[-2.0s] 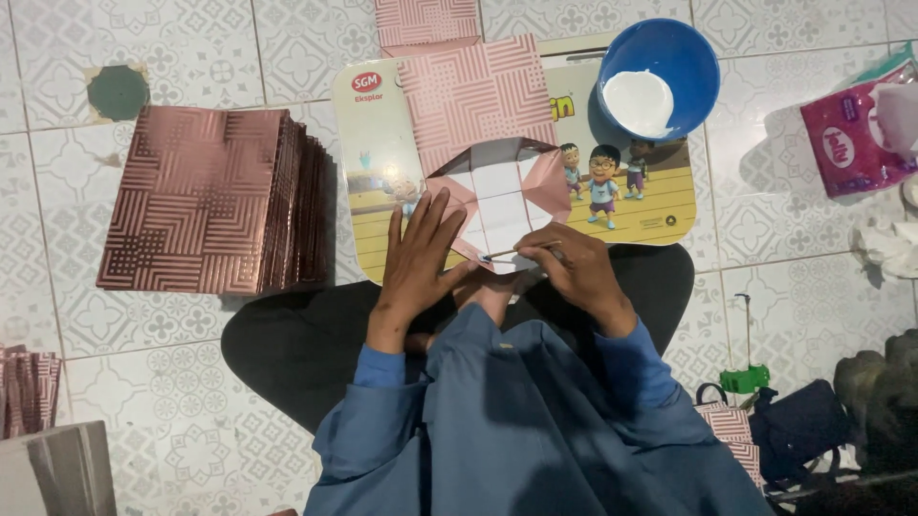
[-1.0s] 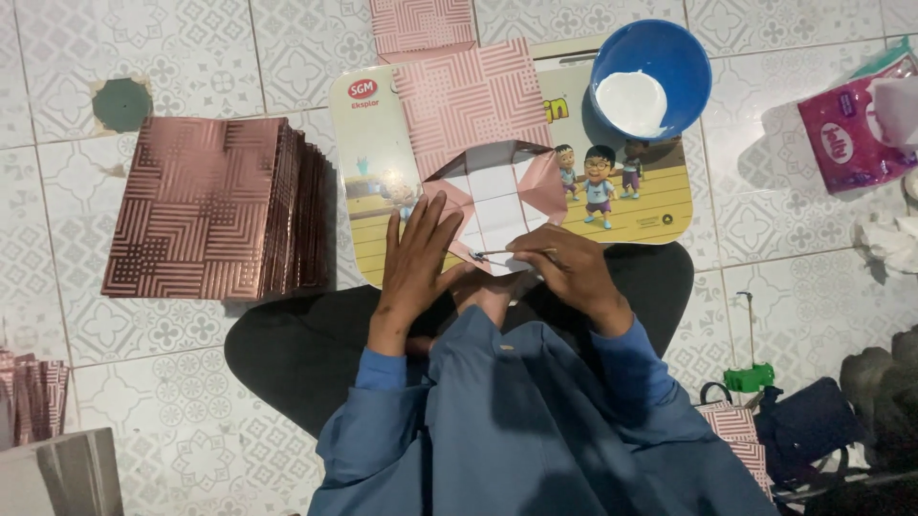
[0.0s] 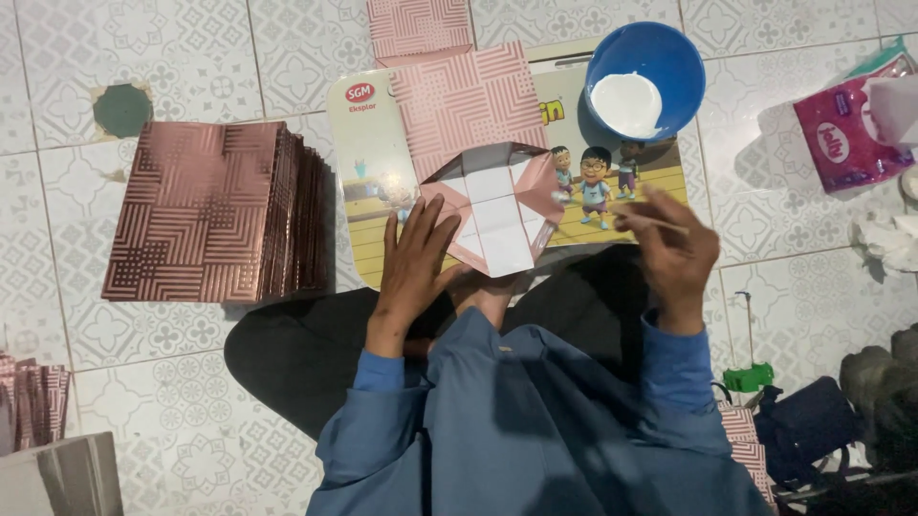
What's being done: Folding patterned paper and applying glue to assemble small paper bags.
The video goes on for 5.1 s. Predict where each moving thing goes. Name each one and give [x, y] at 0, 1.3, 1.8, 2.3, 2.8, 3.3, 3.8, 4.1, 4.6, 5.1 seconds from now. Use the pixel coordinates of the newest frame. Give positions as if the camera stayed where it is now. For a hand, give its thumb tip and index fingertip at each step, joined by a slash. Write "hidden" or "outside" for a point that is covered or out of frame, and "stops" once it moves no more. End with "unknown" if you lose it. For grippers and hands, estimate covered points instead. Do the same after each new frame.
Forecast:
pink patterned paper bag: [476, 152] [477, 149] [473, 144] [476, 145] [477, 137] [477, 136] [473, 142] [469, 143] [468, 143] [465, 137]
thin glue brush: [620, 214] [666, 137] stops
left hand: [468, 269]/[456, 220] [439, 215]/[444, 176] [440, 219]/[459, 203] [468, 260]/[462, 202] [471, 229]/[460, 187] [472, 221]/[471, 192] [480, 234]/[467, 197] [479, 238]/[465, 198] [483, 239]/[465, 197] [469, 198]/[456, 154]
right hand: [629, 214]/[647, 185] [538, 184]/[542, 140] [526, 194]/[515, 192] [540, 257]/[524, 192] [518, 215]/[519, 158] [516, 210]/[511, 182] [522, 216]/[516, 177] [518, 222]/[519, 177] [474, 183]/[471, 135] [476, 175]/[470, 135]

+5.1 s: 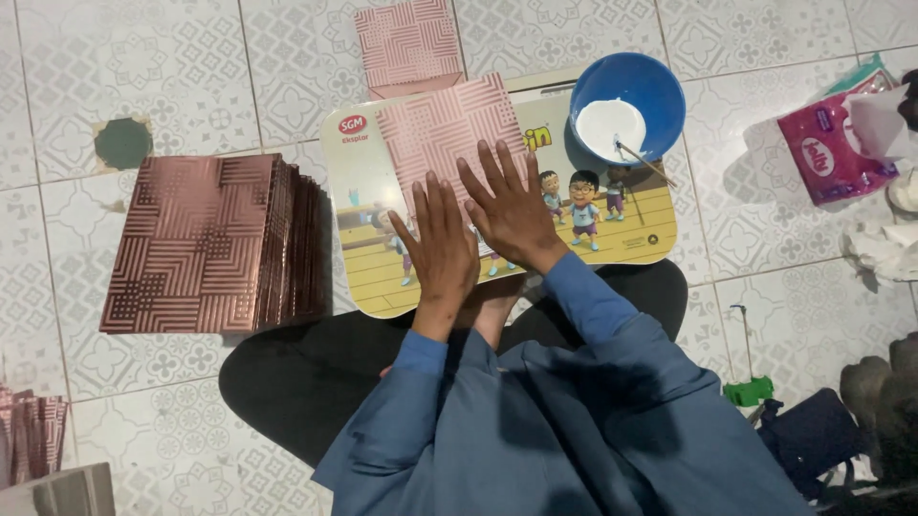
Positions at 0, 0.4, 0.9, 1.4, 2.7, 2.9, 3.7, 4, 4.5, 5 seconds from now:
pink patterned paper bag: [455, 168] [451, 170] [457, 177] [462, 176] [466, 179] [467, 180] [469, 182] [463, 145] [412, 25] [418, 60]
left hand: [460, 225]/[447, 184] [464, 217]/[443, 180] [441, 229]/[419, 189] [493, 256]/[463, 218] [477, 278]/[449, 242] [468, 277]/[433, 242] [446, 267]/[404, 217] [433, 231]/[396, 179] [382, 101]/[348, 44] [386, 99]/[351, 52]
right hand: [467, 204]/[460, 165] [468, 201]/[460, 162] [519, 192]/[529, 155] [495, 230]/[514, 185] [527, 232]/[537, 194] [529, 232]/[545, 189] [528, 230]/[553, 172] [525, 194]/[537, 139] [471, 65]/[466, 16] [476, 70]/[469, 35]

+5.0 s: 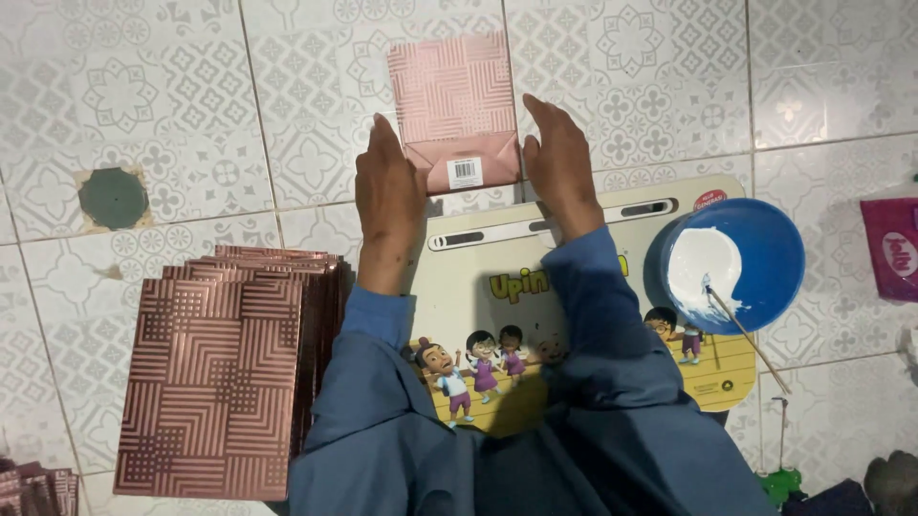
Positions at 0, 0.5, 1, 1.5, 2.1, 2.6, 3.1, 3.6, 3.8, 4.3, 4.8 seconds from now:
pink patterned paper bag: [211, 387] [211, 387] [229, 350] [210, 410] [517, 350] [520, 317] [549, 315] [539, 330] [542, 333] [529, 323] [534, 326]
left hand: [417, 174]/[378, 119] [359, 395]/[334, 362] [188, 412]/[137, 416] [155, 497]/[109, 506] [439, 405]/[448, 365] [499, 398]/[487, 369] [490, 365]/[494, 347] [492, 338]/[495, 328] [514, 361]/[521, 338] [518, 363]/[510, 330] [520, 358]/[522, 333]
right hand: [532, 144]/[529, 100] [494, 356]/[487, 337] [314, 396]/[327, 373] [323, 431]/[328, 396] [461, 491]/[444, 472] [584, 366]/[602, 340] [598, 390]/[594, 385] [578, 413]/[589, 403] [589, 416]/[594, 402] [752, 325]/[762, 314] [771, 332]/[764, 325]

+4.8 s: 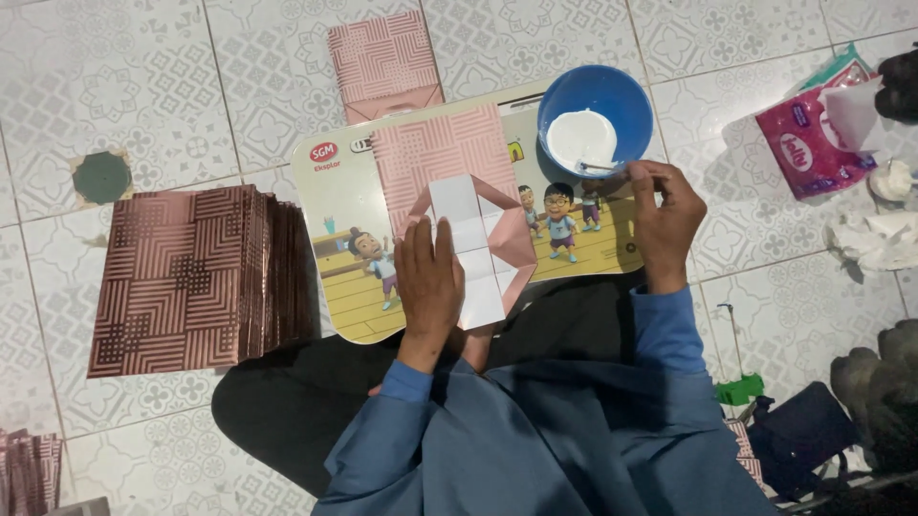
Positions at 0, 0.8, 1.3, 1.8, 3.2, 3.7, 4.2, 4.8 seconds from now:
thin glue brush: [622, 172] [633, 161] [523, 228] [529, 221] [550, 216] [533, 213] [557, 198] [448, 238]
left hand: [453, 252]/[445, 221] [496, 258]/[477, 222] [497, 257]/[474, 217] [498, 259]/[479, 222] [496, 259]/[477, 222] [496, 259]/[477, 223] [469, 255]/[453, 225] [444, 261]/[430, 237]
right hand: [634, 165]/[631, 164] [677, 163]/[665, 164] [542, 216]/[538, 211] [539, 213]/[536, 210] [563, 202]/[560, 203] [533, 203]/[533, 200] [585, 203]/[577, 196] [453, 243]/[447, 238]

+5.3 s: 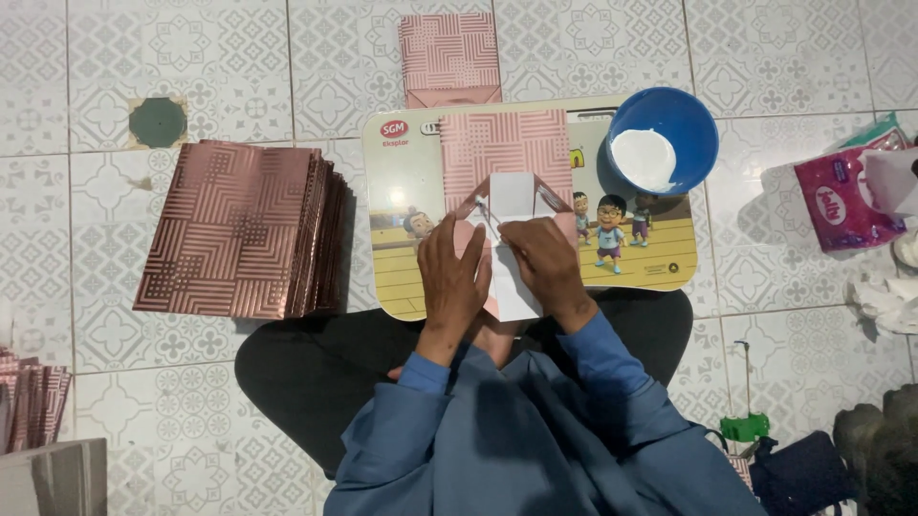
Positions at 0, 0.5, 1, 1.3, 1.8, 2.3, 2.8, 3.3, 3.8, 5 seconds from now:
thin glue brush: [503, 236] [516, 216] [497, 243] [509, 235] [514, 219] [517, 213] [509, 228] [499, 242] [517, 212] [564, 211]
right hand: [505, 235]/[497, 231] [521, 219]/[512, 216] [498, 243]/[491, 239] [509, 241]/[501, 233] [524, 229]/[510, 221] [531, 222]/[516, 212] [516, 232]/[504, 224] [501, 241]/[490, 235] [523, 217]/[511, 205] [585, 222]/[578, 213]

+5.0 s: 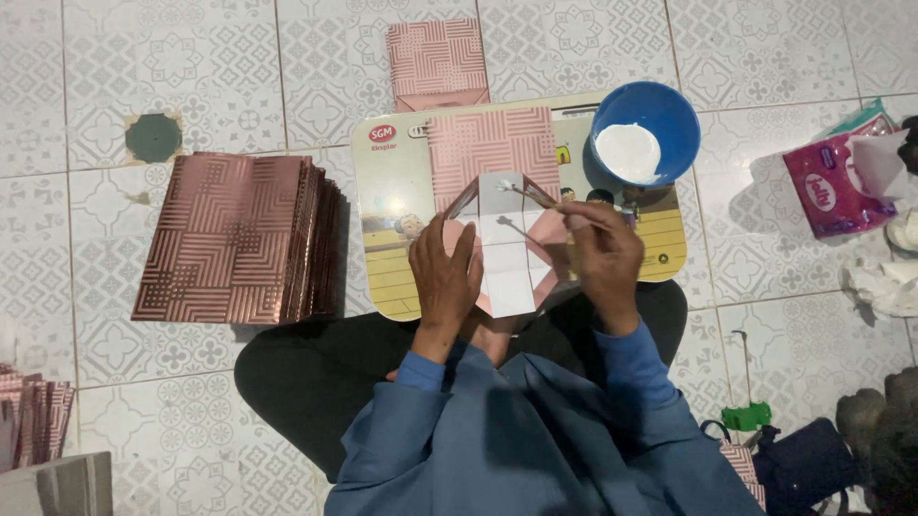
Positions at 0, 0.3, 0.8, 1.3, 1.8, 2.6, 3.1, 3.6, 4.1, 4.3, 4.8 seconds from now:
pink patterned paper bag: [496, 205] [494, 199] [496, 188] stops
thin glue brush: [549, 204] [653, 261] [593, 275] [602, 271] [580, 304] [590, 293] stops
left hand: [478, 250]/[472, 227] [475, 242]/[468, 220] [530, 285]/[527, 249] [529, 283]/[527, 249] [532, 294]/[528, 248] [532, 299]/[527, 252] stops
right hand: [570, 214]/[563, 205] [645, 257]/[638, 251] [615, 266]/[615, 268] [623, 268]/[621, 267] [578, 309]/[581, 308] [589, 298]/[588, 300] [600, 293]/[598, 293] [587, 308]/[585, 306] [604, 323]/[587, 314] [599, 321]/[582, 314] [608, 314]/[590, 307]

